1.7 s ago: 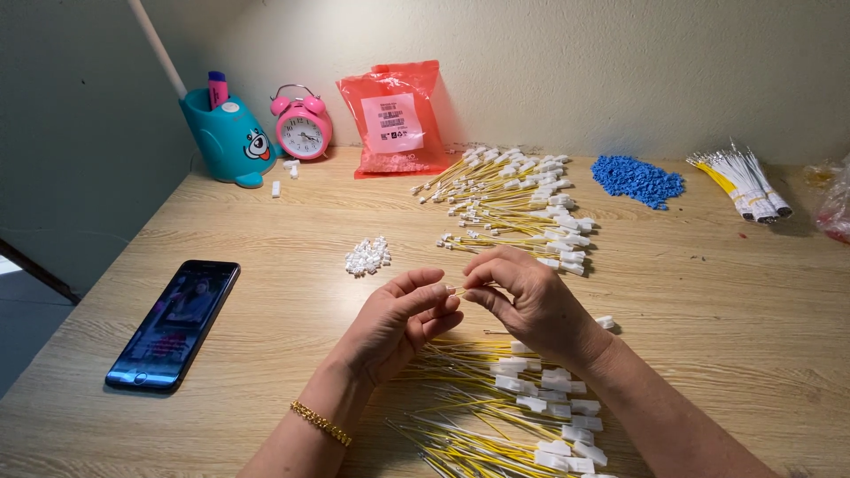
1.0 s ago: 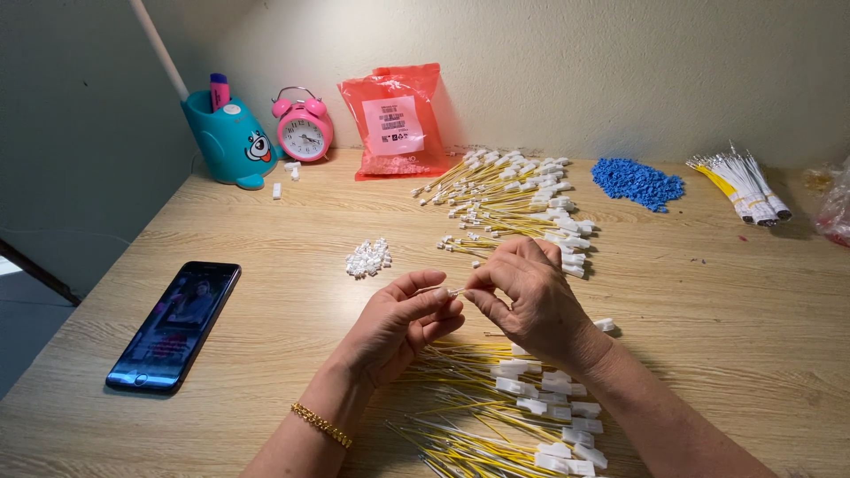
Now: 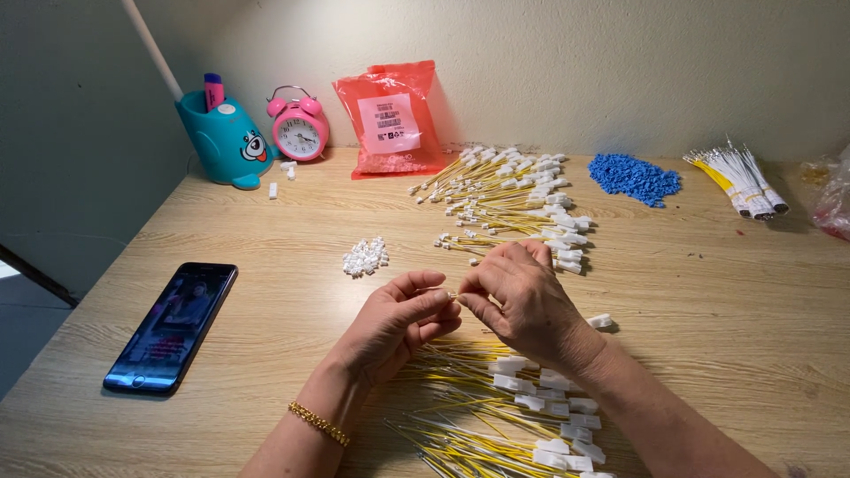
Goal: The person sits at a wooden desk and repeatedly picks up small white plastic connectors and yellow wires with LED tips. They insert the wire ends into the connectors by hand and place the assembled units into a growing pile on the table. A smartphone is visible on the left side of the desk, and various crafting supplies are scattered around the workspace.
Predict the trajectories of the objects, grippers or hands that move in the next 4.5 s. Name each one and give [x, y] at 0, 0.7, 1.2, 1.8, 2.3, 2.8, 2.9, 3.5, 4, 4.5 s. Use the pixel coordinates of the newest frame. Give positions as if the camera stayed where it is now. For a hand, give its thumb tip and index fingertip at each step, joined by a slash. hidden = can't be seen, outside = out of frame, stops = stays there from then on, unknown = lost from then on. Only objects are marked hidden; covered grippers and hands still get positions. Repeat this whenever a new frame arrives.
yellow wire with white plug: [460, 295] [459, 294] [477, 271] [491, 278] [493, 277] [504, 268] [511, 274] [496, 271] stops
yellow wire with white plug: [595, 323] [595, 323] [595, 323] [595, 323] [595, 323] [595, 323] [595, 323] [567, 286] [470, 293] [476, 290]
small white connector: [446, 293] [447, 291] [429, 282] [432, 287] [431, 286] [446, 269] [449, 266] stops
left hand: [443, 294]/[441, 280] [446, 293]/[442, 279] [424, 283]/[419, 267] [428, 286]/[423, 272] [428, 286]/[417, 271] [440, 285]/[430, 262] [435, 282]/[426, 256] [444, 275]/[443, 253] [473, 298]/[475, 300] [434, 291]/[438, 296]
right hand: [455, 296]/[465, 296] [456, 295]/[468, 296] [515, 274]/[507, 265] [531, 281]/[526, 258] [532, 286]/[532, 255] [535, 273]/[536, 244] [547, 278]/[545, 248] [591, 292]/[585, 287] [498, 304]/[490, 289] [542, 288]/[534, 283]

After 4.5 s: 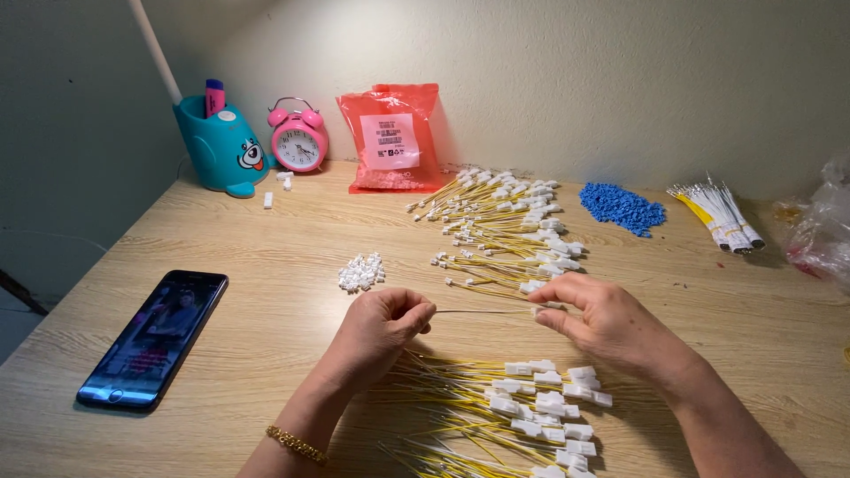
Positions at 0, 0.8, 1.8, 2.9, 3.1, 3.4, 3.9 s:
yellow wire with white plug: [481, 312] [452, 306] stops
left hand: [432, 310]/[435, 315] [443, 308]/[443, 306] [442, 307]/[442, 312] [444, 309]/[445, 310] [445, 307]/[445, 305] [389, 271]/[392, 258] [367, 289]/[384, 285]
right hand: [539, 311]/[531, 306] [455, 298]/[454, 307] [458, 305]/[456, 311] [459, 312]/[460, 317] stops

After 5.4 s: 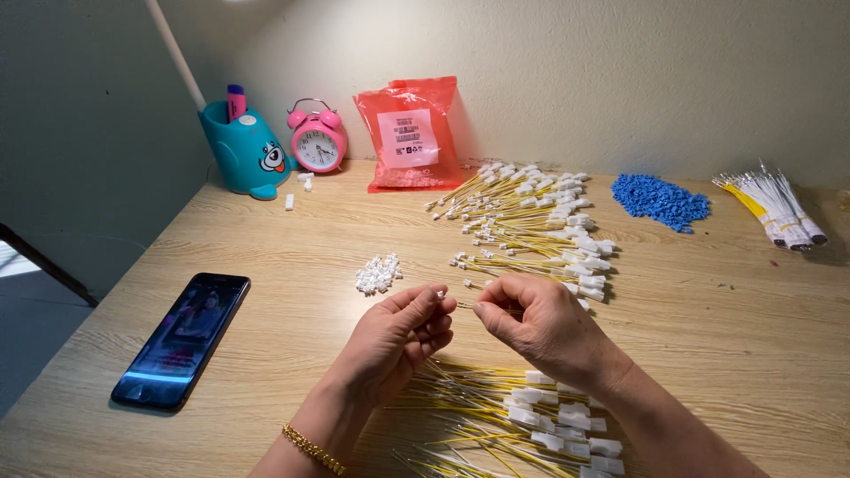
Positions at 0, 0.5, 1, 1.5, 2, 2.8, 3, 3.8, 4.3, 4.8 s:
yellow wire with white plug: [471, 308] [471, 311] [468, 311] [472, 313] [469, 310] [509, 311] stops
yellow wire with white plug: hidden hidden hidden hidden hidden hidden [508, 371] [503, 354] [509, 343] [503, 342]
small white connector: [441, 295] [451, 307] [455, 309] [459, 310] [463, 308] [463, 299] stops
left hand: [435, 293]/[445, 290] [445, 304]/[458, 306] [448, 304]/[460, 309] [453, 307]/[462, 308] [457, 307]/[465, 309] [466, 320]/[464, 293] [477, 351]/[485, 333] [486, 351]/[491, 350] [447, 352]/[440, 361] [424, 374]/[426, 378]
right hand: [478, 310]/[483, 323] [476, 312]/[483, 325] [474, 314]/[483, 325] [479, 316]/[485, 330] [473, 313]/[480, 327] [523, 370]/[536, 369] [530, 381]/[532, 373] [554, 370]/[544, 345] [577, 358]/[566, 323] [576, 339]/[567, 303]

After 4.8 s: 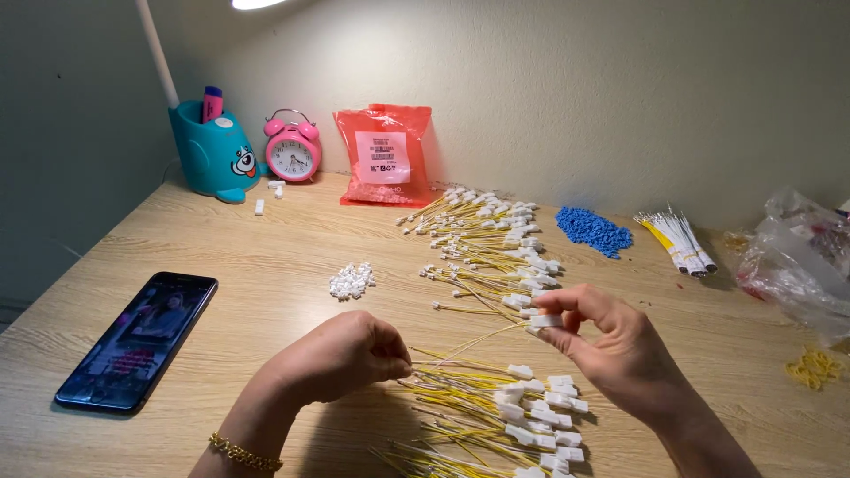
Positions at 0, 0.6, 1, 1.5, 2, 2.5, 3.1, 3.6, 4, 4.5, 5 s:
yellow wire with white plug: [478, 340] [448, 366] [462, 348] [461, 358] [477, 344] [477, 332] [439, 315] stops
left hand: [403, 372]/[404, 376] [414, 378]/[413, 380] [406, 379]/[408, 378] [467, 343]/[466, 327] [465, 349]/[461, 363] [439, 339]/[437, 353] [418, 311]/[422, 313] [428, 323]/[429, 330] [429, 324]/[428, 331] [426, 318]/[427, 330] [423, 310]/[428, 321]
right hand: [541, 335]/[534, 304] [504, 372]/[495, 344] [521, 351]/[518, 327] [502, 357]/[496, 328] [540, 347]/[531, 310] [545, 336]/[538, 311] [444, 316]/[444, 323] [442, 325]/[439, 325] [445, 315]/[447, 324] [441, 324]/[440, 332] [442, 317]/[444, 327]

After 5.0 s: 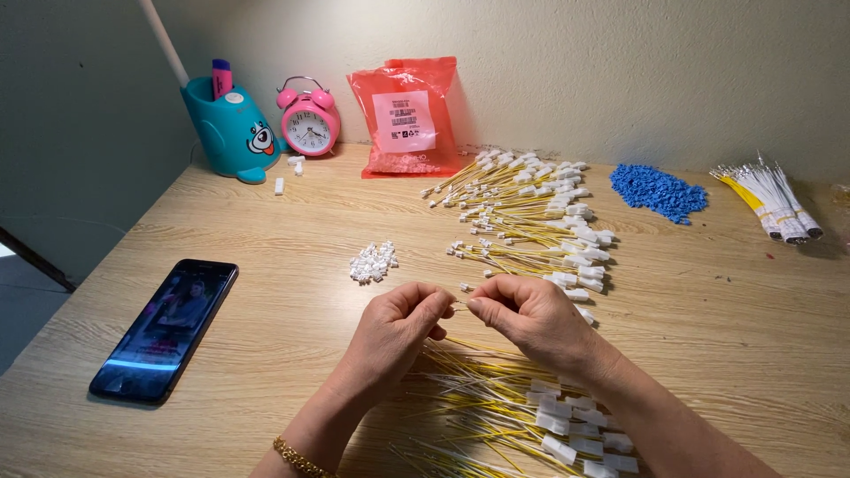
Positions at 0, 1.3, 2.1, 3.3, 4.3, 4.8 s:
left hand: [446, 298]/[454, 309] [458, 312]/[465, 310] [372, 265]/[381, 254] [415, 291]/[418, 294] [462, 311]/[470, 313] [437, 295]/[446, 292]

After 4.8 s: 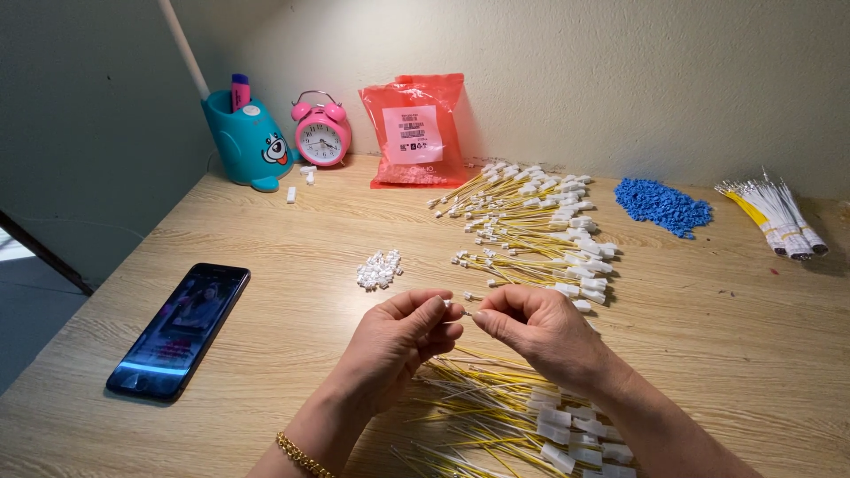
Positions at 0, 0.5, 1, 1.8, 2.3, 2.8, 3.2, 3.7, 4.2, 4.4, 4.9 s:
yellow wire with white plug: hidden hidden hidden hidden hidden [500, 360] [509, 347] [489, 337] [494, 341] [477, 318] [483, 328]
small white connector: [448, 304] [456, 313] [461, 316] [466, 319] [468, 316] hidden hidden hidden hidden hidden hidden
left hand: [440, 301]/[449, 299] [449, 309]/[459, 309] [452, 313]/[462, 313] [458, 315]/[463, 316] [463, 314]/[469, 317] [450, 306]/[455, 288] [445, 299]/[457, 291] [420, 327]/[429, 374] [494, 347]/[473, 379] [477, 328]/[495, 318] [480, 336]/[498, 333]
right hand: [476, 318]/[478, 330] [474, 319]/[481, 332] [478, 319]/[483, 334] [479, 321]/[482, 338] [475, 319]/[474, 333] [547, 372]/[548, 358] [558, 356]/[564, 359] [538, 350]/[546, 352] [553, 377]/[565, 389] [587, 325]/[564, 380] [537, 330]/[513, 307]

